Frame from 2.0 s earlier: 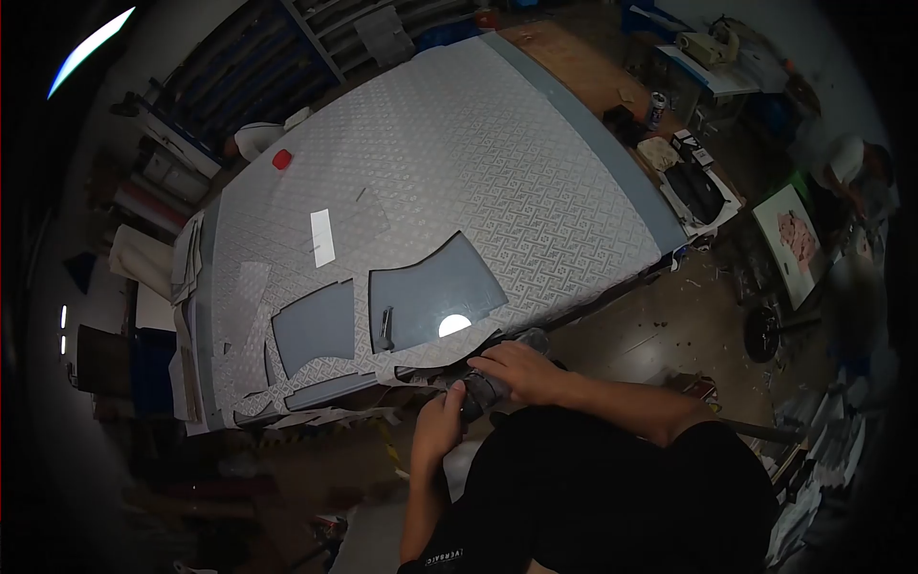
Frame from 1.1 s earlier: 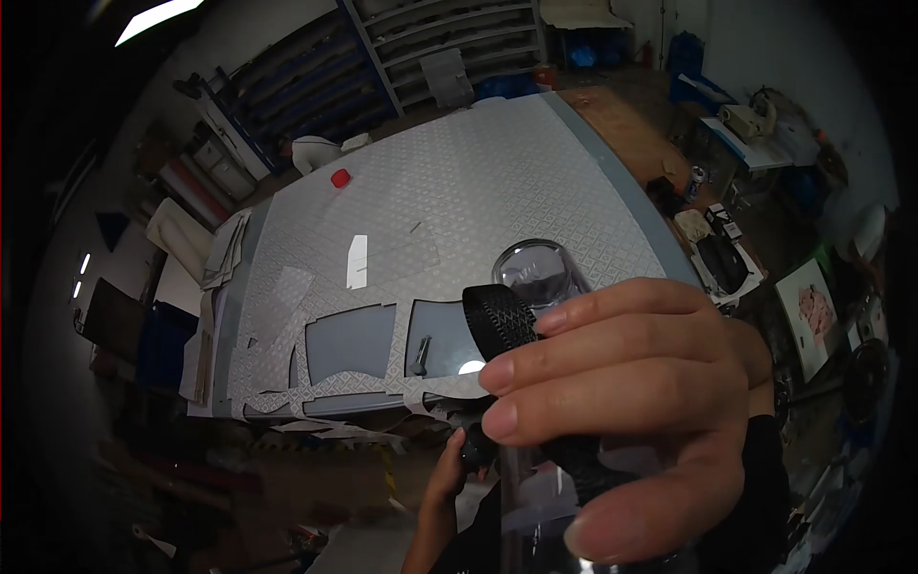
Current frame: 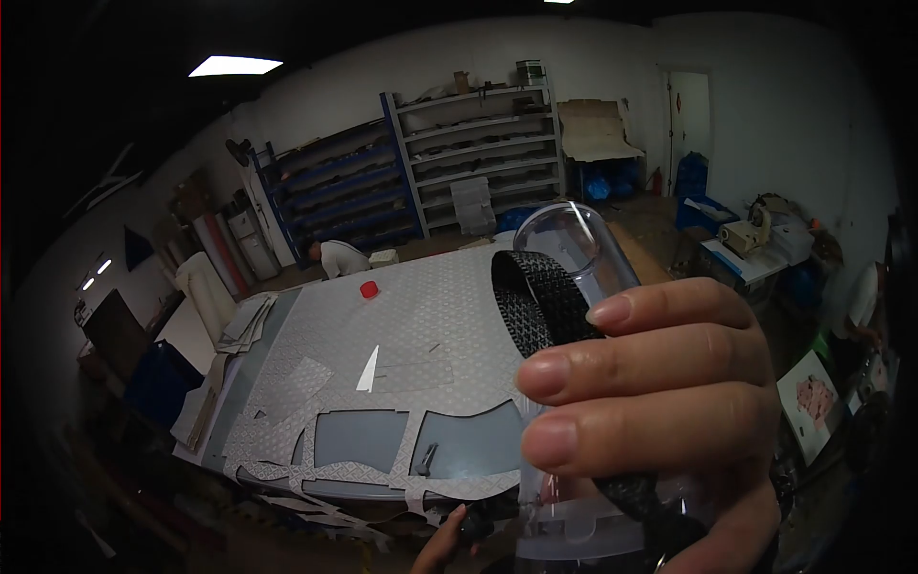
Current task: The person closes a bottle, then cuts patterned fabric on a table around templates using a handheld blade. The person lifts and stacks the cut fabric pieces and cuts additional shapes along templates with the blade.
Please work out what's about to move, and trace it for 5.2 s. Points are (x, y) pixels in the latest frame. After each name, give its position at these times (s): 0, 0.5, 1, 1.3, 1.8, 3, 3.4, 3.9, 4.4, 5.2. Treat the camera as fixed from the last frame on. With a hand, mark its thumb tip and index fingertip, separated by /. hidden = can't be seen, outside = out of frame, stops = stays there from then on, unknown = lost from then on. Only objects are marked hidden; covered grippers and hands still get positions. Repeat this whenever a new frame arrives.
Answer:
clear plastic water bottle: (588, 387) (594, 382) (583, 400) (583, 437) (498, 520) (489, 550) (515, 556) (615, 378) (656, 284) hidden
dark bottle cap with metal top: (476, 524) (478, 522) (474, 520) (462, 510) (466, 521) (473, 539) (508, 533) (612, 375) (657, 268) hidden
left hand: (461, 503)/(488, 522) (464, 505)/(484, 514) (463, 540)/(482, 524) (466, 512)/(465, 491) (491, 538)/(457, 493) (489, 564)/(500, 519) (504, 556)/(546, 533) (603, 390)/(573, 345) (497, 474)/(473, 461) (427, 472)/(406, 468)
right hand: (584, 486)/(587, 449) (598, 478)/(602, 441) (578, 486)/(576, 450) (568, 476)/(562, 420) (502, 545)/(486, 494) (490, 567)/(471, 531) (539, 566)/(502, 547) (636, 402)/(594, 377) (645, 280)/(654, 270) (647, 337)/(647, 329)

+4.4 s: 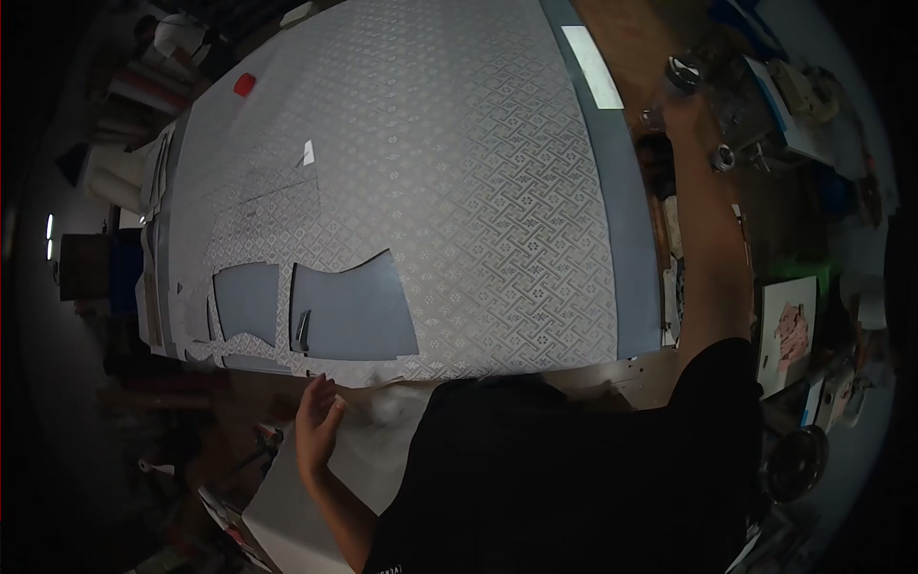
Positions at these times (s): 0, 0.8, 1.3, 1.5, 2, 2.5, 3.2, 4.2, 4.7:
metal cutting blade: (303, 330) (303, 329) (367, 362) (417, 385) (432, 394) (420, 393) (425, 369) (344, 286) (322, 296)
left hand: (344, 404)/(324, 373) (305, 347)/(289, 339) (348, 381)/(347, 366) (384, 406)/(387, 384) (386, 379)/(394, 369) (381, 373)/(388, 368) (382, 371)/(390, 368) (288, 408)/(290, 404) (197, 324)/(196, 318)
right hand: (656, 80)/(677, 72) (625, 215)/(630, 198) (355, 384)/(355, 376) (395, 377)/(391, 368) (421, 410)/(433, 404) (402, 398)/(409, 397) (401, 371)/(411, 373) (319, 306)/(327, 303) (290, 310)/(298, 311)

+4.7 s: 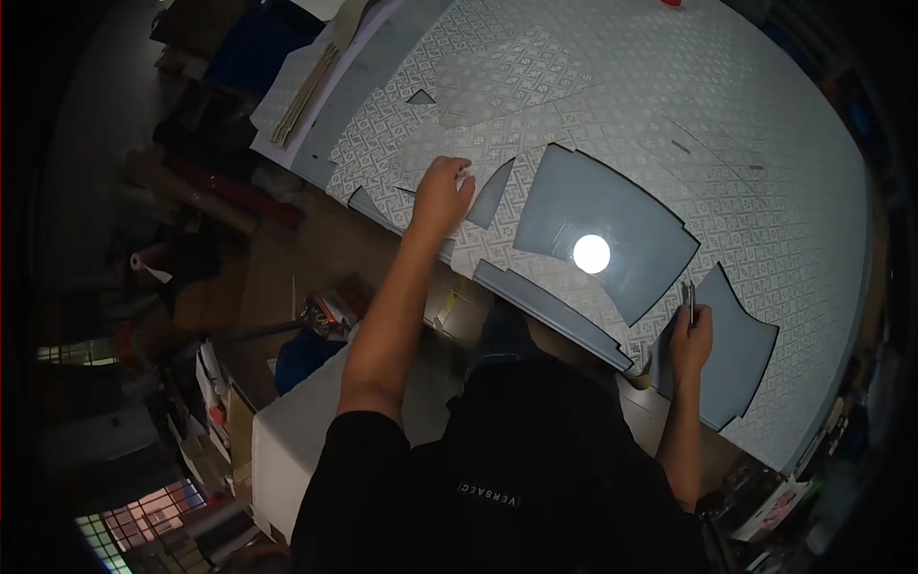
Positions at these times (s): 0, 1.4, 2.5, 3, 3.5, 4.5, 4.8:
clear plastic template: (488, 136) (455, 196) (483, 150) (707, 155) (726, 175) stops
stack of cut fabric pieces: (445, 155) (445, 155) (394, 152) (402, 166) (379, 183) (403, 129) (407, 119)
left hand: (473, 185)/(470, 171) (396, 181)/(401, 162) (355, 117)/(353, 121) (360, 150)/(367, 152) (353, 141)/(383, 161) (354, 135)/(347, 123) (358, 132)/(356, 122)
right hand: (686, 307)/(688, 313) (675, 312)/(686, 310) (476, 123)/(472, 128) (561, 11)/(572, 13) (392, 143)/(390, 124) (467, 142)/(477, 131) (468, 137)/(474, 129)

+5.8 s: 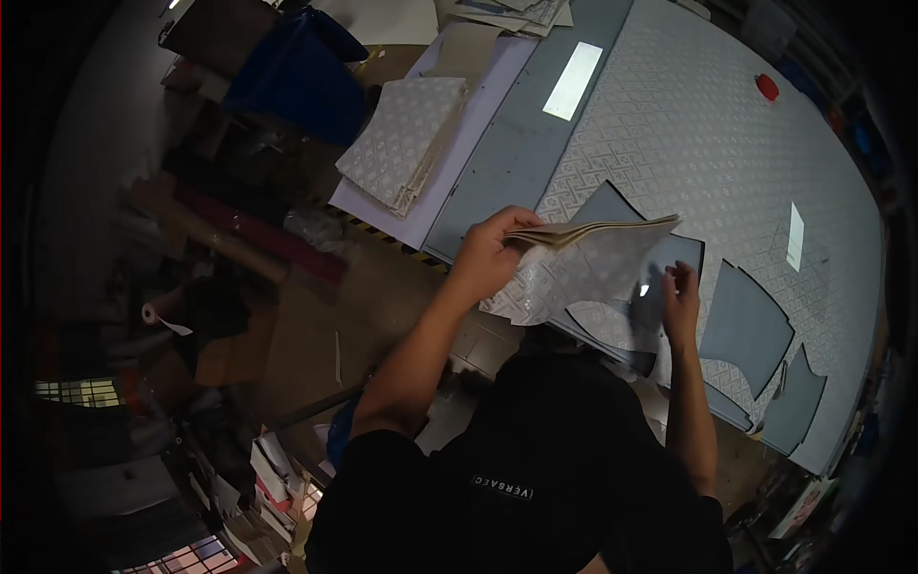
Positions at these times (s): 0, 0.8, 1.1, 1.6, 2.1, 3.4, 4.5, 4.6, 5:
metal cutting blade: (782, 379) (782, 379) (782, 379) (782, 379) (782, 379) (782, 379) (771, 372) (769, 371) (799, 357)
stack of cut fabric pieces: (574, 261) (401, 132) (401, 133) (402, 133) (399, 135) (349, 108) stops
large patterned fabric sheet: (732, 194) (732, 194) (732, 194) (732, 194) (732, 194) (732, 194) (749, 243) (754, 237) (762, 223)
left hand: (532, 241)/(536, 224) (365, 157)/(357, 155) (360, 156)/(359, 157) (361, 158)/(358, 158) (359, 181)/(356, 182) (530, 180)/(523, 160) (710, 272)/(693, 255) (711, 269)/(691, 262) (711, 237)/(717, 250)
right hand: (665, 278)/(669, 265) (646, 297)/(643, 292) unknown

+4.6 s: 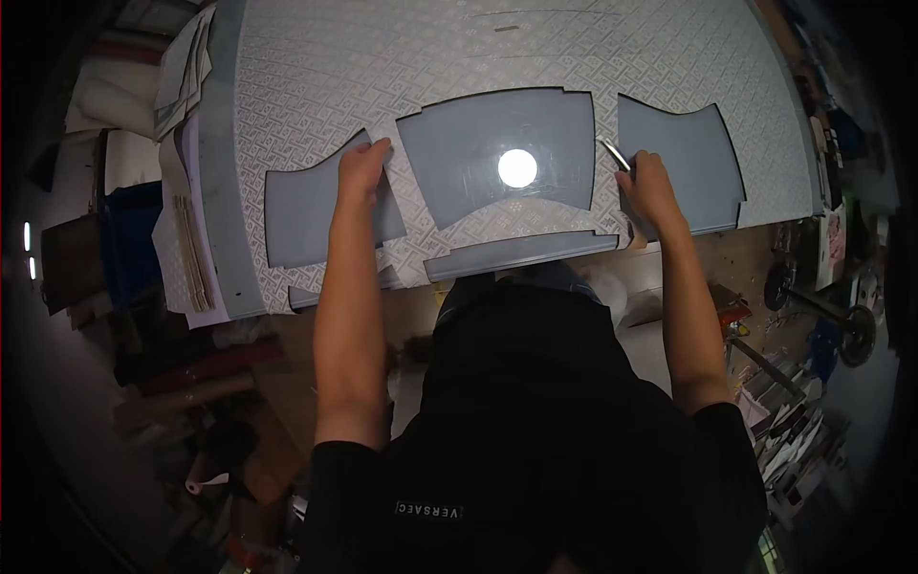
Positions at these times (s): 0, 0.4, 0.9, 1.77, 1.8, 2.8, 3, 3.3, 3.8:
metal cutting blade: (617, 156) (649, 114) (634, 103) (649, 106) (650, 105) (628, 138) (624, 153) (629, 142) (630, 143)
large patterned fabric sheet: (502, 46) (504, 27) (501, 9) outside outside outside (503, 4) (487, 35) (474, 50)
left hand: (390, 141)/(381, 150) (372, 115)/(392, 117) (369, 113)/(390, 120) (365, 122)/(378, 132) (364, 122)/(377, 132) (373, 133)/(387, 145) (378, 136)/(390, 150) (390, 150)/(397, 165) (467, 177)/(465, 182)
right hand: (621, 176)/(635, 163) (628, 106)/(619, 124) (611, 97)/(602, 115) (630, 103)/(625, 118) (631, 103)/(626, 119) (613, 129)/(620, 144) (609, 147)/(615, 160) (609, 139)/(613, 154) (609, 138)/(612, 157)

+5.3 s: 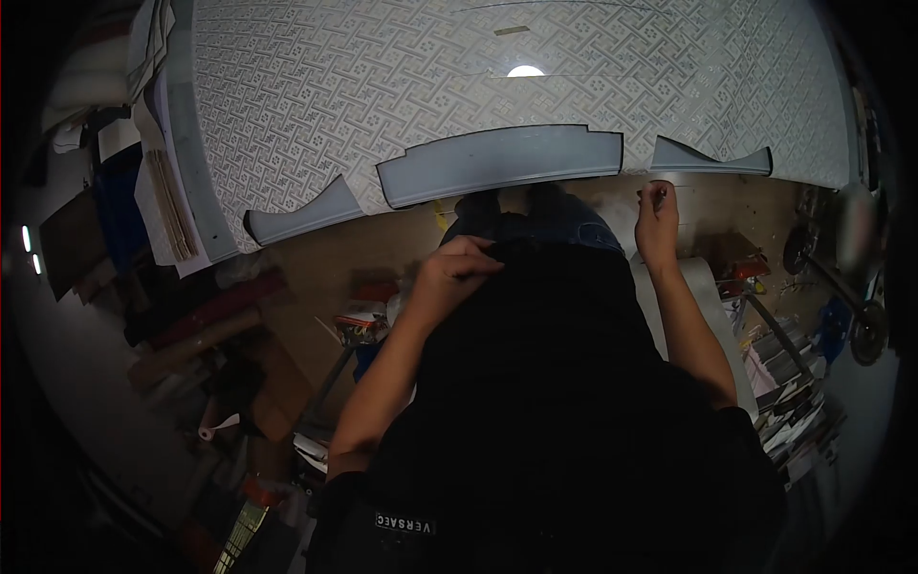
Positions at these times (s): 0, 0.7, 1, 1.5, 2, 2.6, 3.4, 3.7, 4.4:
metal cutting blade: (658, 197) (571, 218) (560, 212) (580, 198) (585, 206) (725, 209) (760, 186) (777, 189) (827, 170)
large patterned fabric sheet: (495, 72) (495, 72) (495, 72) (495, 72) (495, 72) (495, 72) (512, 60) (534, 64) (522, 69)
left hand: (488, 276)/(500, 265) (520, 278)/(526, 269) (519, 270)/(522, 259) (511, 220)/(506, 224) (498, 238)/(488, 244) (429, 307)/(434, 316) (429, 277)/(431, 282) (439, 266)/(438, 271) (548, 214)/(548, 213)
right hand: (642, 182)/(638, 193) (560, 221)/(566, 231) (545, 223)/(557, 244) (565, 223)/(568, 221) (578, 219)/(583, 217) (702, 187)/(686, 196) (782, 172)/(774, 158) (797, 182)/(793, 173) (837, 172)/(843, 182)

